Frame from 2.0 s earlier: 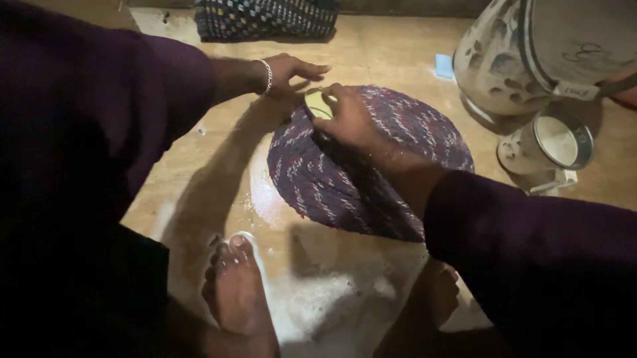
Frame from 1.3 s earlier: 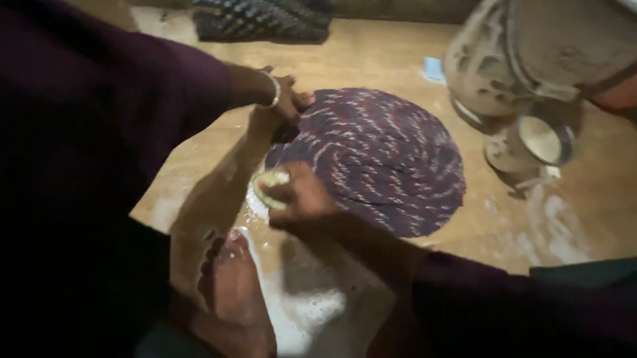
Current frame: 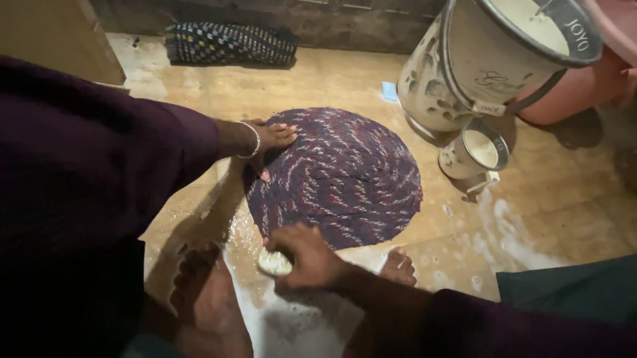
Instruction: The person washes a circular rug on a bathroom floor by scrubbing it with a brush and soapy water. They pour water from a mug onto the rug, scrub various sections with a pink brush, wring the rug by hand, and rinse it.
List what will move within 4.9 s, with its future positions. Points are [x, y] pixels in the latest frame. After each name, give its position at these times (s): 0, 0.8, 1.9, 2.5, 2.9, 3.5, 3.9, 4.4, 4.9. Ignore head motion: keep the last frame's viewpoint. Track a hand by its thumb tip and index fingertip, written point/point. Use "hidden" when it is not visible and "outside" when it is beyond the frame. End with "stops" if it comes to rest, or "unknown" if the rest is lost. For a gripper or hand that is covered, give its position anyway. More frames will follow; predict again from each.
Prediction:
round purple braided rug: [333, 178] [333, 178] [333, 178] [333, 178] [324, 184] [324, 178] [340, 166] [394, 25] [316, 166]
yellow and pink scrub brush: [276, 262] [304, 190] [349, 196] [346, 245] [436, 212] [445, 229] stops
left hand: [258, 185]/[293, 136] [273, 202]/[298, 139] [313, 209]/[337, 149] [320, 190]/[336, 152] [284, 149]/[283, 132] [295, 118]/[276, 114] [297, 84]/[293, 86] outside [243, 142]/[233, 138]
right hand: [274, 280]/[268, 248] [303, 206]/[311, 178] [346, 219]/[355, 185] [354, 272]/[347, 234] [428, 211]/[447, 200] [386, 156]/[410, 150] [417, 121]/[414, 128] [536, 61]/[525, 46] [431, 173]/[428, 168]

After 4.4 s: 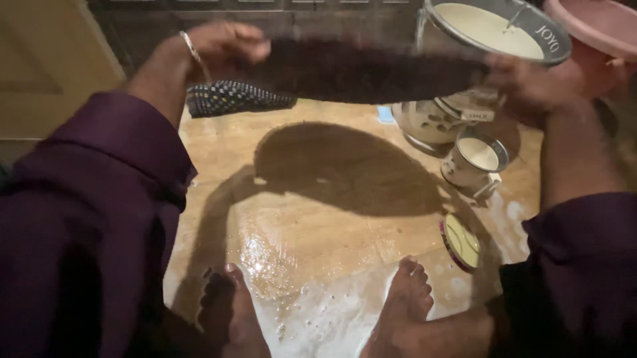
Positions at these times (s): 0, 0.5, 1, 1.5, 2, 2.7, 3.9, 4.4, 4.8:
round purple braided rug: [363, 72] [320, 194] stops
yellow and pink scrub brush: [460, 242] [460, 242] [436, 221] [292, 217] [345, 230] [399, 208] [375, 199] [298, 219] [337, 217]
left hand: [256, 50]/[259, 47] [256, 181]/[248, 179] [295, 244]/[289, 176] [277, 247]/[292, 182] [282, 253]/[291, 183] [306, 241]/[317, 214] [204, 190]/[187, 175] [287, 248]/[293, 182] [293, 242]/[289, 189]
right hand: [484, 81]/[475, 71] [429, 188]/[426, 185] [425, 234]/[435, 238] [284, 222]/[296, 207] [334, 242]/[341, 231] [384, 211]/[405, 209] [362, 200]/[381, 196] [293, 229]/[298, 211] [325, 229]/[328, 222]

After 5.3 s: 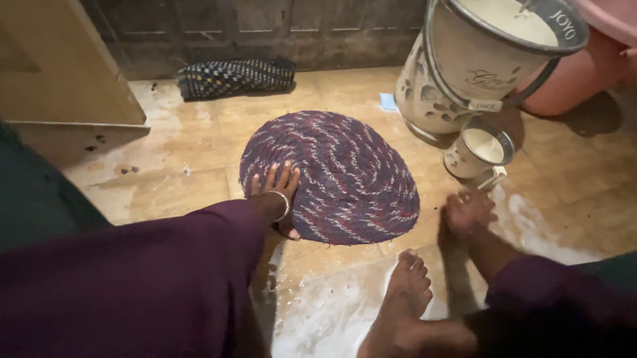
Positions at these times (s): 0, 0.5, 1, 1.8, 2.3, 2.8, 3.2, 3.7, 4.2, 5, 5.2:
yellow and pink scrub brush: [462, 202] [311, 186] [367, 180] [427, 183] [308, 171] [361, 153] [420, 174] [389, 169] [291, 135] [395, 136] [327, 134]
left hand: [306, 232]/[296, 172] [291, 214]/[288, 169] [295, 222]/[293, 168] [316, 230]/[294, 173] [298, 202]/[286, 173] [303, 209]/[288, 153] [302, 211]/[287, 154] [299, 202]/[285, 155] [288, 185]/[265, 141] [274, 153]/[264, 137] [240, 121]/[245, 116]
right hand: [450, 195]/[463, 188] [303, 204]/[302, 183] [357, 197]/[360, 178] [411, 184]/[428, 175] [301, 187]/[302, 168] [350, 165]/[356, 154] [402, 176]/[413, 166] [373, 174]/[390, 162] [287, 150]/[284, 133] [379, 139]/[389, 134] [324, 144]/[331, 129]

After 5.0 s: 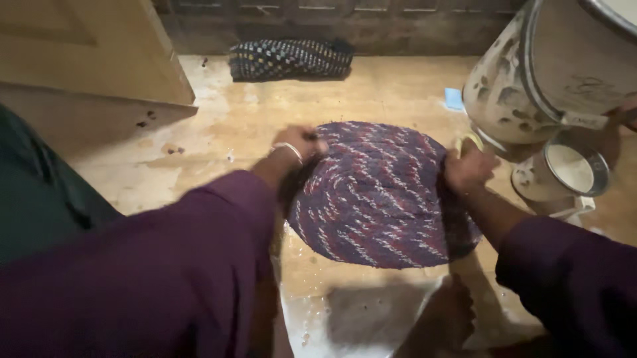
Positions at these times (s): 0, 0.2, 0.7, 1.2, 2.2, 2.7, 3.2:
yellow and pink scrub brush: [468, 147] [386, 136] [336, 126] [305, 175] [331, 178] [298, 249] [338, 261]
left hand: [322, 150]/[313, 130] [289, 109]/[295, 103] [318, 101]/[326, 94] [267, 276]/[253, 285] [311, 175]/[326, 160] [307, 180]/[323, 158] [316, 170]/[331, 146]
right hand: [447, 148]/[460, 143] [381, 148]/[392, 131] [330, 141]/[334, 122] [297, 197]/[297, 172] [326, 200]/[330, 175] [298, 290]/[295, 255] [336, 285]/[340, 248]

